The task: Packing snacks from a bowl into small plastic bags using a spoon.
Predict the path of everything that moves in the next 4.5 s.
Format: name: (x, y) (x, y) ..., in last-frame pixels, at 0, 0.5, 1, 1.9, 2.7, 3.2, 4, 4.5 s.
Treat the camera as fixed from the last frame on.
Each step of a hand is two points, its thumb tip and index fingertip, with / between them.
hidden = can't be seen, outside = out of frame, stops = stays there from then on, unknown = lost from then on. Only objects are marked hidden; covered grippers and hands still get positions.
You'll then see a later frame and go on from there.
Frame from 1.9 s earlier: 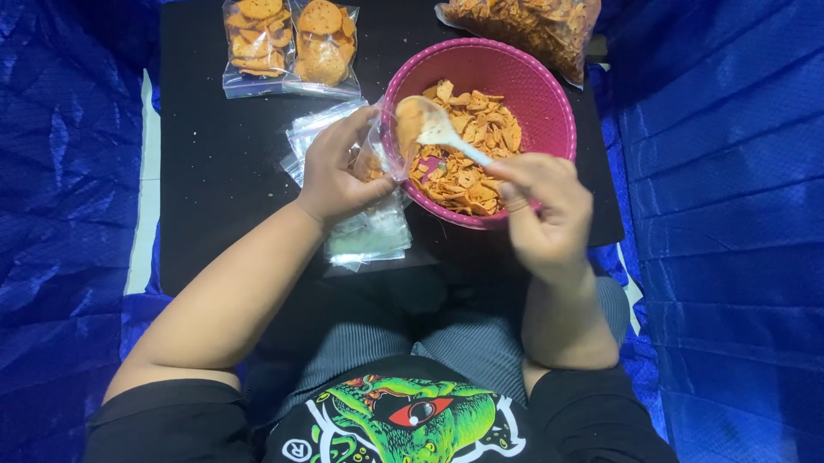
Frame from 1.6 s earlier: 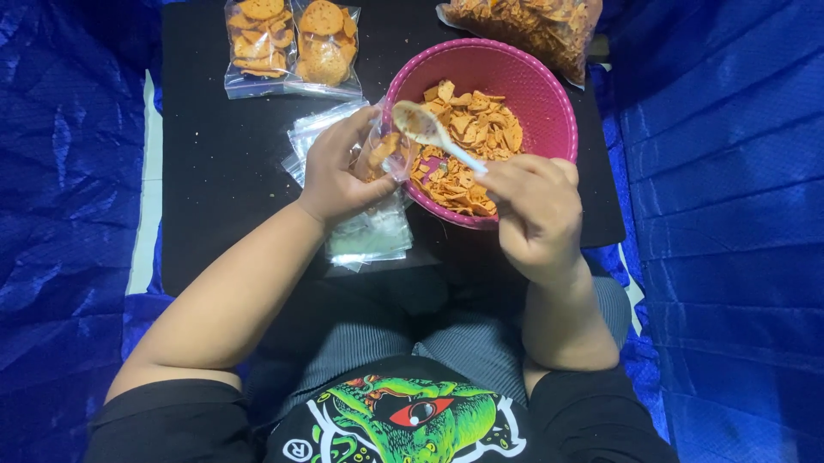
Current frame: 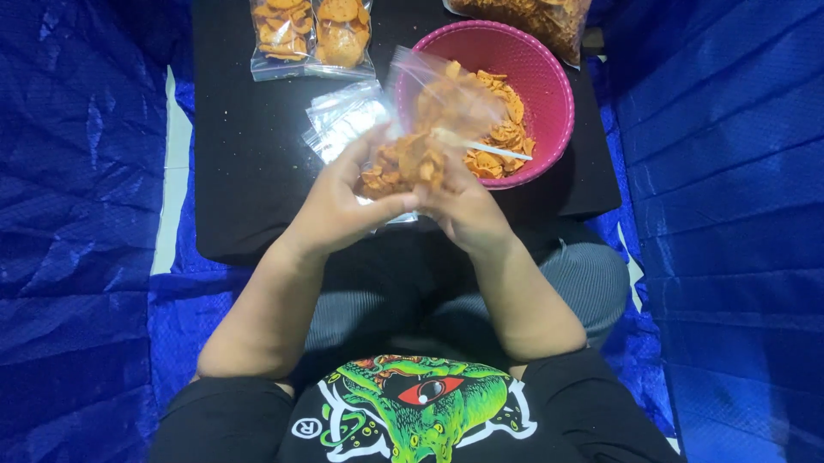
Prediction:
small clear zip bag partly filled with chips: (422, 131) (414, 126) (411, 141) (383, 140) (407, 139) (396, 151) (360, 134) (406, 145)
left hand: (418, 211)/(391, 124) (403, 177)/(396, 136) (393, 177)/(395, 148) (399, 177)/(386, 134) (406, 195)/(399, 152) (390, 183)/(390, 161) (390, 192)/(376, 134) (400, 207)/(392, 175)
right hand: (405, 191)/(414, 131) (418, 189)/(451, 110) (411, 200)/(416, 150) (473, 267)/(464, 282) (416, 184)/(416, 160) (411, 197)/(417, 155) (417, 208)/(434, 171) (419, 188)/(421, 150)

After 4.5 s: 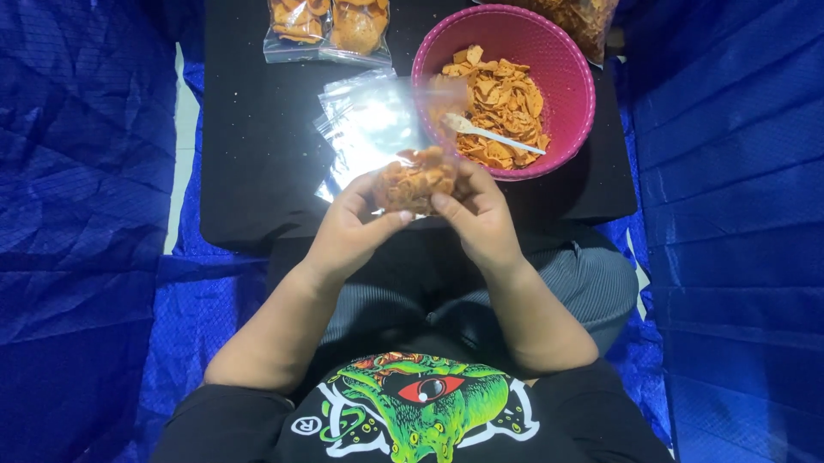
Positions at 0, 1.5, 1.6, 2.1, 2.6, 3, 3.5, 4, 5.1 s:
small clear zip bag partly filled with chips: (418, 152) (421, 196) (428, 204) (416, 182) (381, 148) (405, 138) (406, 134) (401, 138) (413, 135)
left hand: (410, 216)/(402, 182) (391, 204)/(394, 166) (410, 213)/(427, 178) (362, 165)/(401, 166) (339, 144)/(270, 97) (438, 182)/(418, 74) (431, 162)/(413, 74) (434, 169)/(411, 73) (445, 160)/(423, 102)
right hand: (430, 196)/(433, 158) (486, 175)/(478, 180) (488, 173)/(481, 179) (456, 196)/(471, 154) (416, 144)/(431, 109) (418, 147)/(429, 113) (420, 146)/(427, 118) (412, 153)/(433, 160) (509, 152)/(520, 139)

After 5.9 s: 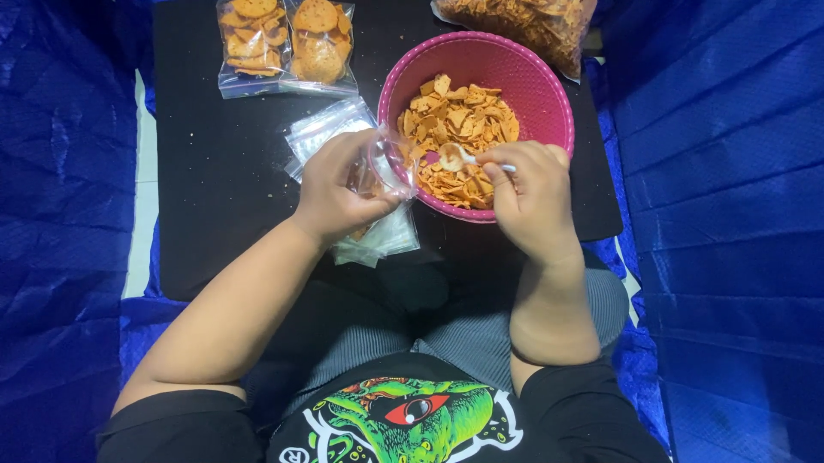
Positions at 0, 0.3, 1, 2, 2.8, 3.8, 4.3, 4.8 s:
white plastic spoon: (476, 159) (464, 171) (475, 167) (464, 168) (485, 159) (521, 161) (505, 169) (515, 220)
right hand: (487, 164)/(478, 163) (473, 178)/(467, 170) (509, 188)/(498, 186) (486, 172)/(481, 161) (513, 189)/(509, 180) (529, 176)/(526, 178) (521, 189)/(513, 187) (565, 237)/(535, 241)

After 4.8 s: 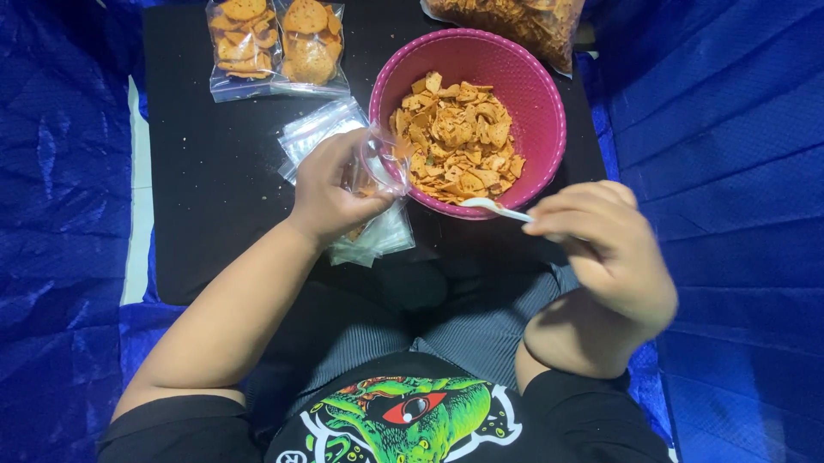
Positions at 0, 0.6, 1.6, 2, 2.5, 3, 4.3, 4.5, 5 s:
white plastic spoon: (509, 213) (504, 154) (493, 145) (504, 138) (469, 155) (469, 152) (459, 159) (456, 157) (452, 156)
right hand: (559, 230)/(529, 234) (539, 177)/(522, 179) (508, 159)/(499, 154) (522, 164)/(513, 155) (494, 164)/(484, 161) (500, 165)/(490, 154) (488, 170)/(480, 171) (486, 166)/(477, 169) (489, 165)/(471, 168)

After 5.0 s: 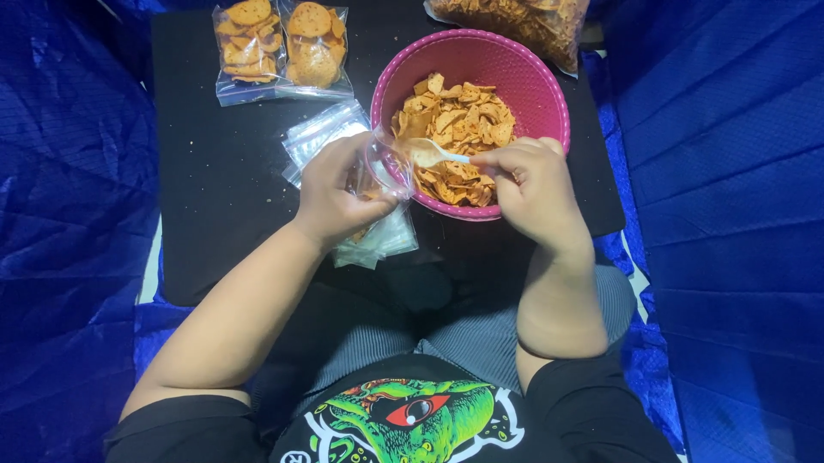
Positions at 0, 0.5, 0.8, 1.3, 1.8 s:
white plastic spoon: (456, 158) (460, 164) (470, 152) (491, 144) (477, 168)
right hand: (493, 167)/(475, 170) (501, 173)/(485, 167) (514, 165)/(498, 155) (528, 169)/(513, 159) (505, 187)/(490, 181)

